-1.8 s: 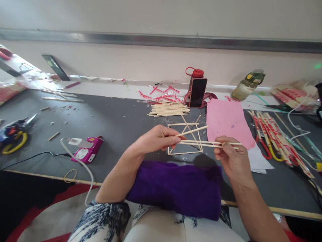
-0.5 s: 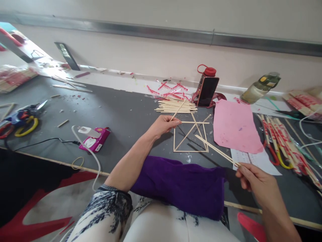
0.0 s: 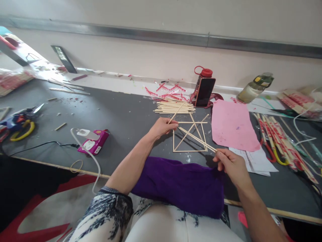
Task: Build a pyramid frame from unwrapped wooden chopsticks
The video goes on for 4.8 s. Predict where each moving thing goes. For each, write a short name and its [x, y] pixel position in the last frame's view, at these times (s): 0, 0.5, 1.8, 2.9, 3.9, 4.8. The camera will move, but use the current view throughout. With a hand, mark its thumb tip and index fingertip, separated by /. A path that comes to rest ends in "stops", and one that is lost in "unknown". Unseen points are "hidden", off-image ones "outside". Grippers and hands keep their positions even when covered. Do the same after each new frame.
single wooden chopstick: [172, 118] [169, 119] [177, 123] [174, 124] [172, 122] [174, 128]
pair of wooden chopsticks: [200, 141] [195, 136] [197, 138] [198, 138] [195, 136] [196, 134]
left hand: [178, 126]/[178, 126] [179, 123]/[179, 123] [187, 133]/[186, 128] [184, 126]/[183, 123] [181, 123]/[181, 120] [186, 129]/[184, 128]
right hand: [216, 152]/[214, 153] [209, 146]/[206, 146] [214, 149]/[210, 150] [214, 150]/[209, 151] [209, 148]/[204, 150] [210, 146]/[205, 147]

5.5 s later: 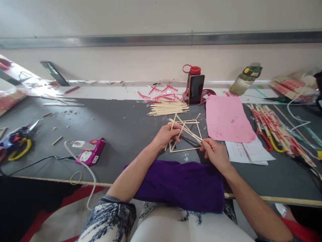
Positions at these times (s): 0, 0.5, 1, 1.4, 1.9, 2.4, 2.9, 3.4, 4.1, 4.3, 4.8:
single wooden chopstick: [171, 130] [170, 129] [166, 123] [165, 122] [160, 122] [155, 120] [168, 110] hidden hidden hidden hidden
pair of wooden chopsticks: [189, 132] [190, 131] [192, 132] [192, 131] [192, 132] [190, 137] [191, 144] [189, 151] stops
single wooden chopstick: [178, 136] [178, 135] [170, 137] stops
left hand: [182, 131]/[181, 130] [180, 130]/[180, 128] [176, 126]/[176, 124] [174, 124]/[174, 123] [164, 117]/[168, 118] [160, 117]/[162, 120] [166, 112]/[167, 112] [165, 124]/[163, 127] stops
right hand: [203, 142]/[201, 145] [205, 142]/[202, 144] [206, 143]/[203, 145] [206, 144]/[204, 146] [207, 145]/[204, 146] [207, 148]/[204, 150] [211, 155]/[207, 158] [209, 160]/[205, 163] stops

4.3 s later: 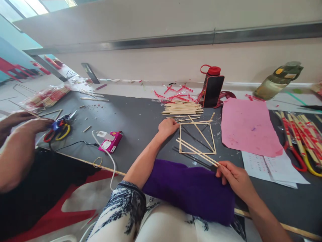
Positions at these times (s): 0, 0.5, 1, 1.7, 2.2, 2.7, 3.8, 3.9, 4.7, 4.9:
pair of wooden chopsticks: [200, 154] [200, 154] [200, 152] [196, 134] [181, 128] [182, 119] stops
left hand: [179, 125]/[176, 127] [177, 124]/[176, 126] [175, 122]/[174, 124] [189, 133]/[195, 129] [179, 118]/[182, 124] [173, 117]/[177, 117] [182, 125]/[178, 128] [182, 125]/[179, 128] [182, 125]/[180, 128] [184, 125]/[180, 125]
right hand: [220, 167]/[215, 169] [220, 167]/[215, 170] [220, 166]/[217, 171] [216, 154]/[213, 155] [197, 146]/[193, 147] [215, 144]/[211, 143] [215, 142]/[214, 140] [215, 143]/[214, 141] [212, 147]/[212, 149] [212, 147]/[212, 148]

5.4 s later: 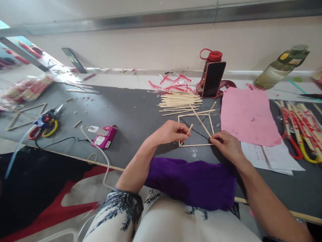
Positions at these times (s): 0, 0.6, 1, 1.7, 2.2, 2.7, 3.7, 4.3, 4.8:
single wooden chopstick: [187, 135] [183, 136] [189, 134] [190, 131] stops
left hand: [187, 138]/[189, 138] [183, 141]/[186, 142] [188, 137]/[190, 138] [191, 133]/[197, 132] stops

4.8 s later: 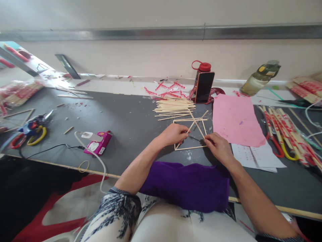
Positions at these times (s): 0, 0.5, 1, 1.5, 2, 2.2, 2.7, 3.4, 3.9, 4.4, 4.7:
single wooden chopstick: [186, 135] [186, 135] [185, 135] [185, 135] [185, 135] [185, 135] [179, 134] [177, 131] stops
purple cloth: [185, 186] [185, 186] [185, 186] [185, 186] [185, 186] [185, 186] [185, 186] [185, 186] [183, 186] [198, 185] [200, 181]
left hand: [186, 135]/[190, 136] [186, 136]/[190, 136] [186, 136]/[190, 136] [186, 135]/[190, 137] [187, 135]/[189, 136] [187, 135]/[189, 136] [180, 126]/[181, 128] [169, 121]/[168, 125] [173, 117]/[169, 122] [195, 160]/[194, 159] [186, 175]/[189, 168]
right hand: [205, 140]/[204, 140] [205, 140]/[204, 141] [205, 140]/[204, 141] [205, 140]/[204, 140] [205, 140]/[204, 140] [205, 140]/[204, 140] [208, 139]/[207, 138] [213, 139]/[211, 138] [193, 181]/[186, 176] [214, 166]/[208, 162] [216, 163]/[211, 158]

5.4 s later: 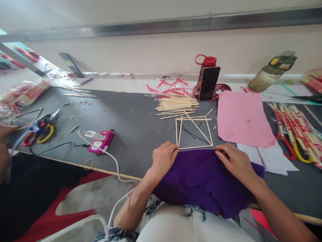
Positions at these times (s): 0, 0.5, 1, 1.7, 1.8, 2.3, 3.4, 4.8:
left hand: [178, 150]/[178, 151] [178, 148]/[177, 150] [177, 148]/[177, 150] [176, 146]/[176, 148] [176, 145]/[176, 148] [176, 145]/[175, 147] [176, 144]/[175, 145] [171, 121]/[171, 123]
right hand: [218, 153]/[216, 151] [217, 151]/[215, 150] [213, 146]/[210, 144] [211, 144]/[209, 144] [211, 144]/[209, 144] [210, 143]/[208, 143] stops

